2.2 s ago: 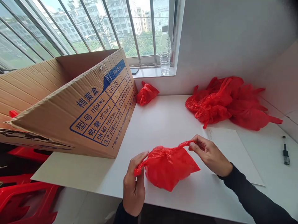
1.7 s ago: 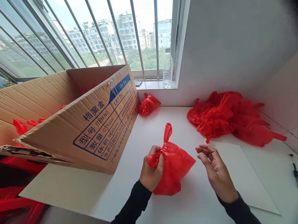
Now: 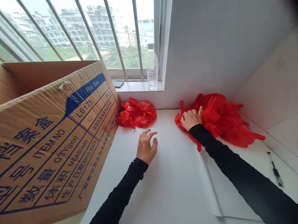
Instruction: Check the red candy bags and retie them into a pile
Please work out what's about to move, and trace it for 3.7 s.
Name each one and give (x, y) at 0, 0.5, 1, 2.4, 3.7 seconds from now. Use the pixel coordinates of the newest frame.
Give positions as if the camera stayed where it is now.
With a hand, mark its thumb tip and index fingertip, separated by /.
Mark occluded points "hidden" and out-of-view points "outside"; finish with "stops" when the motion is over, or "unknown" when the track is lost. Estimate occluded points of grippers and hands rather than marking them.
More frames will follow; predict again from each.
red plastic candy bag: (186, 120) (168, 185) (171, 210) outside outside
left hand: (154, 138)/(157, 133) (163, 198)/(165, 184) (146, 211)/(153, 194) outside outside
right hand: (180, 118)/(181, 118) (176, 187)/(168, 179) (197, 198)/(195, 190) outside outside

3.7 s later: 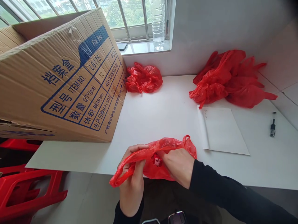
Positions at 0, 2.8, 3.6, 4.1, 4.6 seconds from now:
red plastic candy bag: (161, 159) (188, 169) (177, 168) (180, 166) (174, 150)
left hand: (143, 153)/(145, 149) (172, 151)/(178, 158) (176, 140)/(170, 142) (161, 143)/(174, 128) (155, 158)/(160, 141)
right hand: (170, 163)/(162, 157) (181, 148)/(173, 140) (178, 160)/(177, 148) (175, 136)/(170, 142) (195, 122)/(191, 124)

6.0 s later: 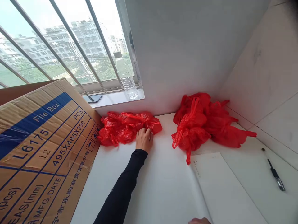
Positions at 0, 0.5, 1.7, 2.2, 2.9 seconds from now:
left hand: (152, 133)/(150, 132) (164, 151)/(165, 143) outside/(214, 223) outside outside/(219, 223)

